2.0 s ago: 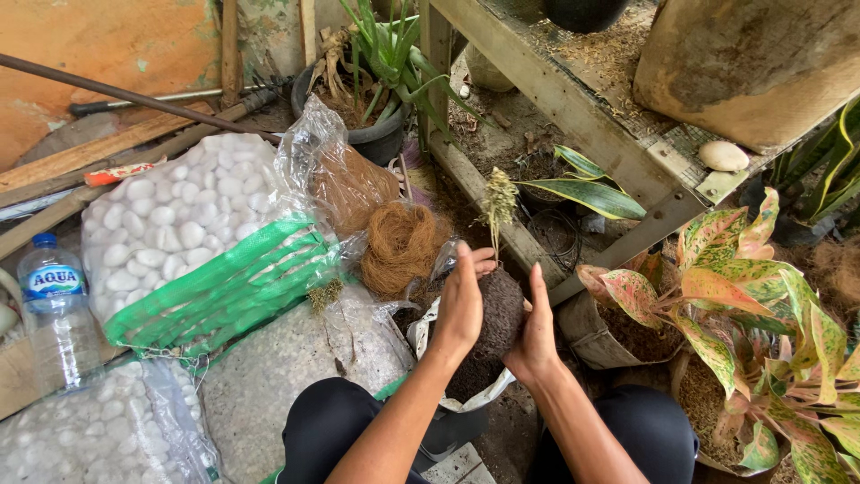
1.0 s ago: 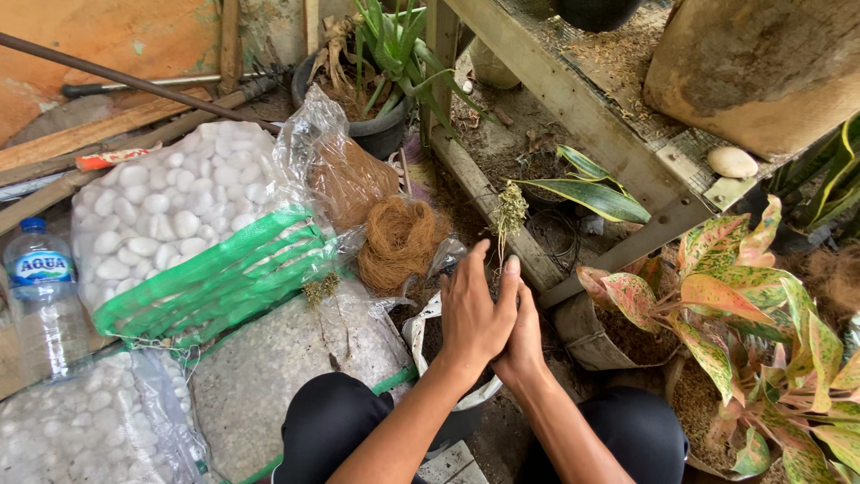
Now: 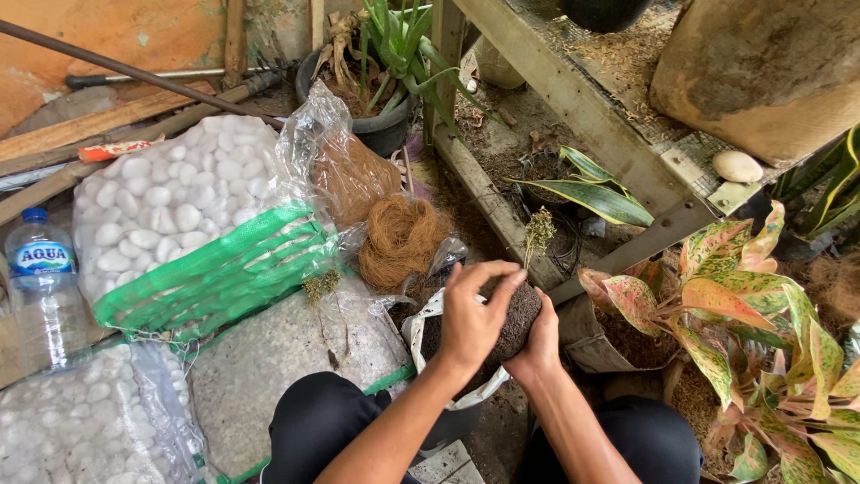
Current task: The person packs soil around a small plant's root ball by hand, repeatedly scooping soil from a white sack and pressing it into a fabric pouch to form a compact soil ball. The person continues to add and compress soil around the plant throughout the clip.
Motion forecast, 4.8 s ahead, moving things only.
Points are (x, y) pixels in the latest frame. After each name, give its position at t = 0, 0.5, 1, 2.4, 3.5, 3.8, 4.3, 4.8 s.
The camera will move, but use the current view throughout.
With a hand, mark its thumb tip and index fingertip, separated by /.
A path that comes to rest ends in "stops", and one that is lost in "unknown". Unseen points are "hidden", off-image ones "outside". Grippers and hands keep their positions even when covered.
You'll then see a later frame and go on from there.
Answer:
left hand: (519, 278)/(517, 275) (498, 271)/(490, 271) (496, 281)/(493, 276) (481, 274)/(482, 269) (462, 252)/(490, 254) (460, 308)/(453, 313) (485, 362)/(463, 337) (453, 333)/(458, 329)

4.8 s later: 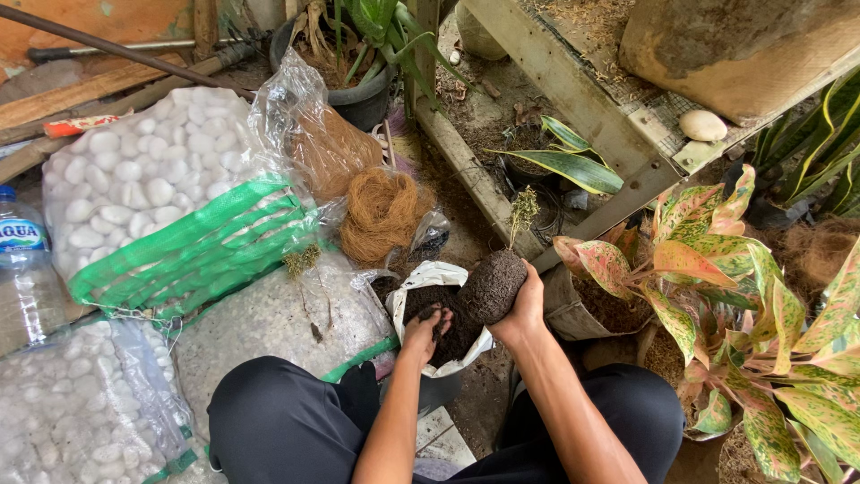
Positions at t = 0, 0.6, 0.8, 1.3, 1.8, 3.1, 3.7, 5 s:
left hand: (437, 312)/(443, 308) (430, 319)/(422, 287) (437, 323)/(430, 293) (473, 316)/(464, 291) (455, 314)/(454, 323) (431, 299)/(444, 305) (430, 302)/(443, 312) (469, 333)/(452, 313)

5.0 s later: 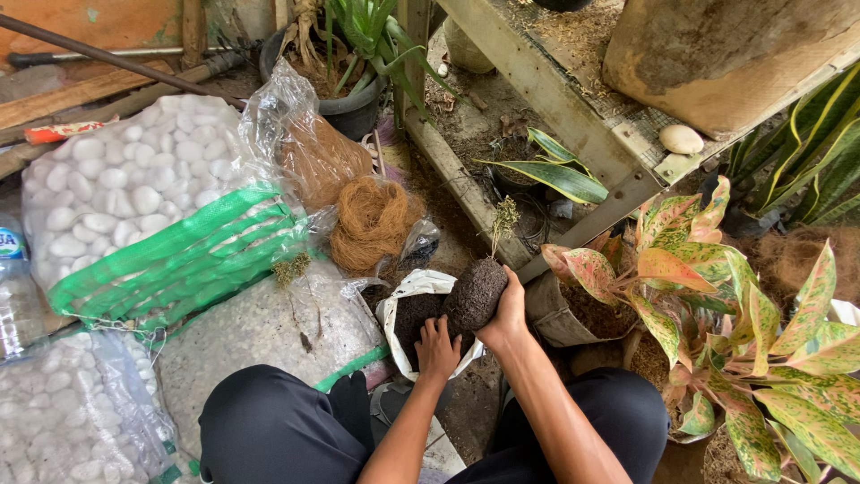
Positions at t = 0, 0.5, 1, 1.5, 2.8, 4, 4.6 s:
left hand: (460, 338)/(443, 319) (448, 327)/(441, 306) (425, 319)/(423, 311) (419, 308)/(418, 300) (456, 346)/(429, 330) (433, 315)/(440, 317) (417, 297)/(433, 295)

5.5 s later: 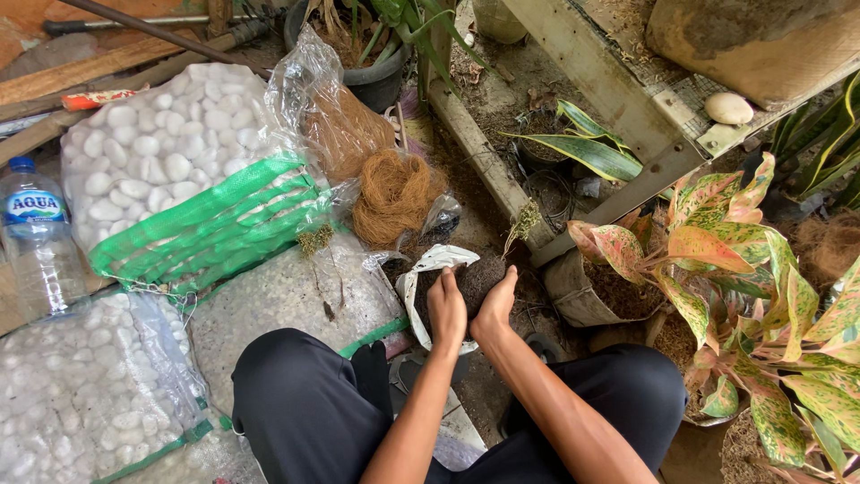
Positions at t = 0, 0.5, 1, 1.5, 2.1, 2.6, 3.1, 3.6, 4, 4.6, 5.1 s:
small plant with dark soil root ball: (481, 282) (483, 284) (493, 280) (476, 287) (492, 280) (498, 273) stops
left hand: (446, 269)/(453, 266) (444, 268)/(455, 262) (484, 274)/(462, 261) (433, 255)/(443, 251) (477, 260)/(477, 250) (524, 244)/(496, 213) (530, 259)/(497, 231) (531, 276)/(513, 239) (526, 269)/(514, 243) (525, 273)/(513, 239) (529, 271)/(522, 241)
right hand: (514, 268)/(486, 267) (512, 269)/(479, 267) (512, 272)/(487, 274) (504, 266)/(471, 267) (506, 268)/(483, 270) (529, 249)/(487, 244) (529, 267)/(490, 259) (528, 255)/(493, 251) (523, 256)/(499, 252) (526, 256)/(500, 246) (527, 250)/(497, 246)

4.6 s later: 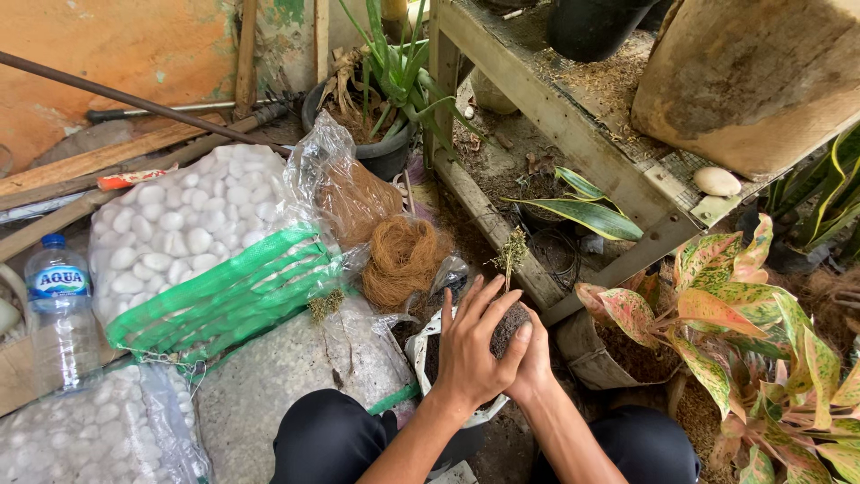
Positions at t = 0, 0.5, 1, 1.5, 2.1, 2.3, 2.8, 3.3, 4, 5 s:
left hand: (526, 330)/(514, 294) (529, 328)/(522, 296) (525, 327)/(519, 297) (530, 331)/(522, 292) (521, 326)/(515, 293) (520, 326)/(513, 288) (527, 333)/(514, 297) (541, 354)/(521, 308) (542, 351)/(531, 309) (487, 293)/(483, 272)
right hand: (529, 308)/(503, 298) (529, 302)/(500, 298) (530, 306)/(503, 298) (529, 306)/(500, 296) (527, 298)/(499, 292) (527, 304)/(497, 300) (531, 312)/(504, 302) (530, 303)/(502, 299) (540, 306)/(518, 299) (519, 308)/(488, 312)

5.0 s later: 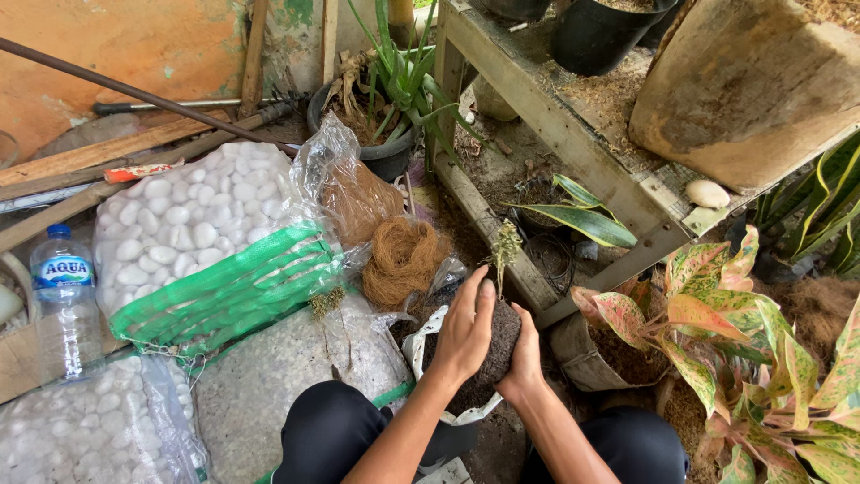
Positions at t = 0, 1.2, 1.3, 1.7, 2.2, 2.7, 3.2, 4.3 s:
left hand: (486, 289)/(481, 269) (472, 279)/(474, 269) (489, 294)/(481, 284) (504, 304)/(490, 290) (509, 305)/(491, 292) (503, 302)/(496, 294) (500, 301)/(494, 287) (538, 356)/(531, 315)
right hand: (516, 305)/(486, 309) (518, 302)/(485, 305) (515, 307)/(495, 308) (520, 313)/(497, 306) (519, 314)/(496, 311) (521, 313)/(506, 308) (520, 315)/(507, 308) (529, 305)/(496, 303)

